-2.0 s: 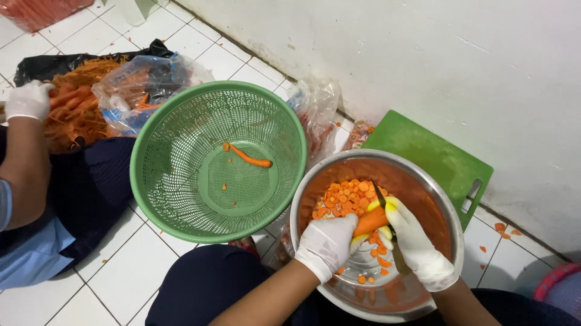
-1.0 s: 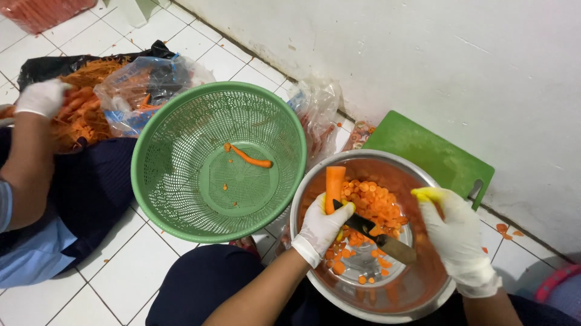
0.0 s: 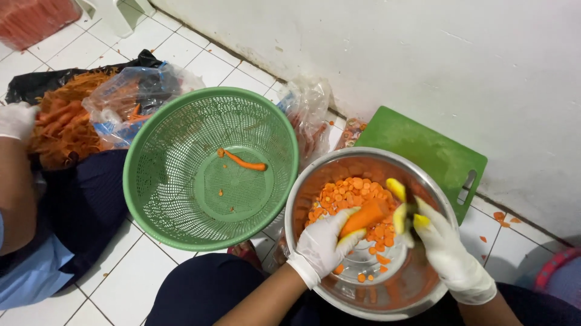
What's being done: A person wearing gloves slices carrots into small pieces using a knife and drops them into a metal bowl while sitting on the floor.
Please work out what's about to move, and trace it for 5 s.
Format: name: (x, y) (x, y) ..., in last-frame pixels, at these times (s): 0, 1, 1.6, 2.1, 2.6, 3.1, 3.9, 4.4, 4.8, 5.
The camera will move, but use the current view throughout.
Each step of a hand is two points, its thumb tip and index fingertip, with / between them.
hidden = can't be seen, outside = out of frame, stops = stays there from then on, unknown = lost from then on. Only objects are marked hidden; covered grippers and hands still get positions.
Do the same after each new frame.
thick peeled carrot: (363, 217) (365, 225) (358, 213) (364, 220) (356, 214) (364, 223) (357, 213) (362, 221) (355, 215) (370, 230)
dark-bladed kitchen knife: (410, 217) (390, 228) (392, 226) (391, 223) (389, 227) (387, 221) (389, 228) (388, 223) (388, 231) (388, 224)
left hand: (358, 236)/(354, 210) (366, 243)/(357, 219) (357, 229)/(349, 215) (362, 236)/(350, 225) (356, 229)/(344, 215) (365, 238)/(351, 227) (358, 228)/(346, 216) (362, 237)/(350, 225) (359, 231)/(344, 222) (372, 244)/(355, 232)
right hand: (416, 214)/(393, 189) (388, 221)/(378, 206) (393, 211)/(374, 194) (388, 209)/(370, 205) (388, 214)/(370, 195) (387, 205)/(373, 209) (388, 213)/(368, 198) (387, 207)/(367, 203) (385, 217)/(368, 199) (387, 210)/(375, 206)

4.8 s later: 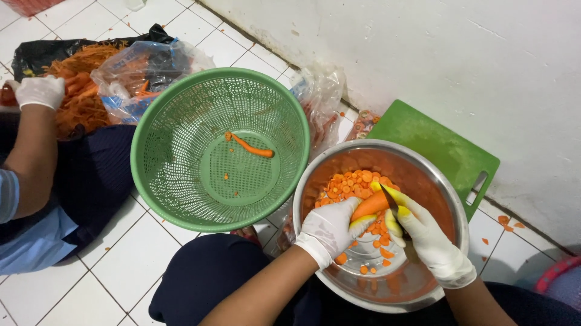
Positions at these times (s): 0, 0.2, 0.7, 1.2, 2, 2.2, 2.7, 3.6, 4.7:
thick peeled carrot: (368, 206) (381, 222) (366, 205) (369, 212) (367, 205) (366, 203) (365, 204) (365, 201) (343, 187)
dark-bladed kitchen knife: (400, 224) (398, 217) (398, 222) (398, 218) (396, 219) (396, 222) (394, 222) (393, 222) (376, 214)
left hand: (370, 222)/(355, 212) (383, 236)/(365, 223) (369, 220)/(353, 208) (369, 227)/(357, 215) (369, 219)/(355, 206) (370, 216)/(353, 209) (366, 219)/(354, 207) (367, 215)/(354, 201) (361, 195)/(352, 199)
right hand: (399, 210)/(381, 191) (399, 203)/(386, 198) (397, 209)/(379, 191) (401, 200)/(387, 195) (398, 205)/(381, 193) (395, 210)/(377, 193) (395, 208)/(378, 202) (393, 209)/(382, 210) (377, 206)/(386, 190)

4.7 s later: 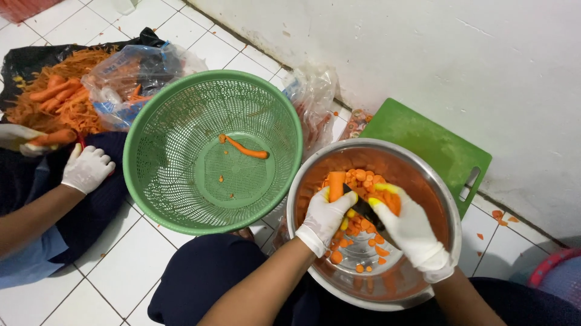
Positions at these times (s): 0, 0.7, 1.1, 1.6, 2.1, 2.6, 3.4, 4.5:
thick peeled carrot: (337, 187) (348, 190) (365, 211) (364, 211) (364, 211) (366, 211) (368, 212) (368, 244)
dark-bladed kitchen knife: (370, 214) (401, 210) (399, 220) (390, 222) (391, 220) (388, 217) (398, 224) (386, 241)
left hand: (354, 196)/(346, 199) (360, 205)/(360, 195) (366, 226)/(355, 208) (366, 226)/(352, 219) (367, 225)/(356, 213) (368, 225)/(356, 216) (366, 229)/(367, 215) (372, 258)/(361, 247)
right hand: (371, 205)/(379, 189) (397, 227)/(385, 178) (397, 211)/(377, 203) (392, 212)/(378, 196) (390, 202)/(372, 204) (388, 203)/(365, 201) (400, 206)/(391, 237) (387, 229)/(376, 231)

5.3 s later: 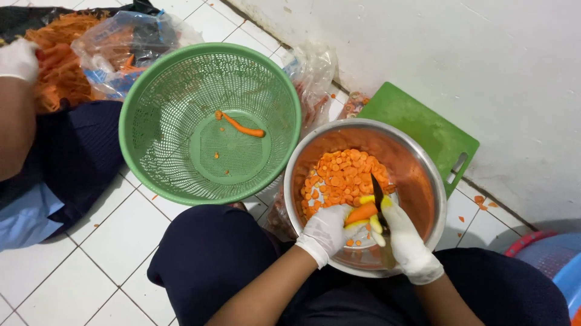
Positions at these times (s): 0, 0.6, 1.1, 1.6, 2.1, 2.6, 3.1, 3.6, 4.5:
thick peeled carrot: (360, 214) (358, 209) (358, 212) (357, 212) (356, 212) (358, 212) (334, 188) (330, 187) (349, 193)
dark-bladed kitchen knife: (382, 218) (382, 227) (382, 223) (378, 219) (373, 219) (379, 223) (360, 215) (362, 218) (386, 209)
left hand: (361, 226)/(349, 219) (357, 223)/(346, 216) (359, 224)/(350, 215) (360, 224)/(349, 216) (359, 223)/(350, 217) (363, 225)/(354, 216) (346, 194)/(339, 198) (342, 191)/(335, 193) (349, 207)/(351, 202)
right hand: (385, 203)/(372, 214) (385, 207)/(370, 215) (384, 205)/(368, 207) (382, 204)/(367, 205) (374, 208)/(364, 201) (379, 201)/(370, 200) (359, 213)/(365, 194) (365, 217)/(380, 186) (382, 225)/(379, 182)

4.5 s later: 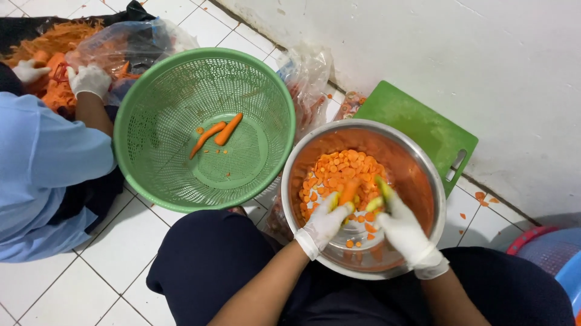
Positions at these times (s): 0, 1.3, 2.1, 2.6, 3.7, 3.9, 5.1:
thick peeled carrot: (348, 193) (363, 215) (358, 204) (355, 204) (352, 204) (354, 208) (346, 201)
dark-bladed kitchen knife: (385, 208) (383, 215) (382, 218) (377, 217) (367, 210) (367, 208) (380, 217)
left hand: (348, 208)/(350, 202) (360, 226)/(353, 222) (356, 215)/(349, 214) (356, 214)/(350, 212) (355, 211)/(345, 213) (358, 213)/(346, 216) (349, 210)/(347, 204)
right hand: (382, 224)/(378, 181) (383, 201)/(373, 201) (386, 203)/(374, 217) (378, 201)/(359, 200) (369, 196)/(359, 202) (368, 195)/(357, 198) (382, 200)/(371, 181)

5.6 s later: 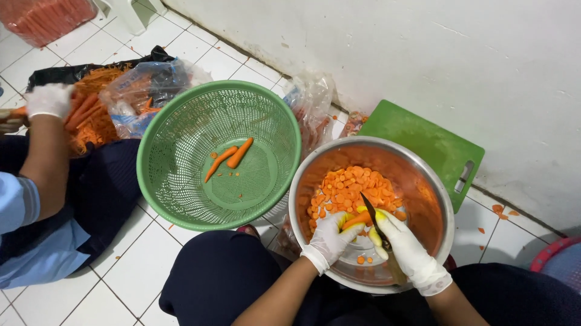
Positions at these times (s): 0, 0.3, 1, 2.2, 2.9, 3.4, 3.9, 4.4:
thick peeled carrot: (358, 220) (359, 221) (364, 227) (323, 211) (352, 224) (358, 226) (359, 224) (362, 222)
dark-bladed kitchen knife: (382, 235) (384, 233) (379, 231) (363, 234) (392, 227) (380, 239) (381, 231) (386, 235)
left hand: (359, 230)/(356, 228) (356, 233)/(357, 223) (361, 238)/(359, 233) (338, 208)/(335, 214) (353, 234)/(350, 224) (359, 238)/(353, 229) (357, 241)/(357, 217) (357, 235)/(353, 232)
right hand: (382, 217)/(365, 216) (385, 216)/(370, 216) (380, 216)/(368, 216) (380, 222)/(385, 202) (382, 221)/(373, 204) (377, 222)/(366, 241) (379, 218)/(370, 231) (387, 217)/(371, 225)

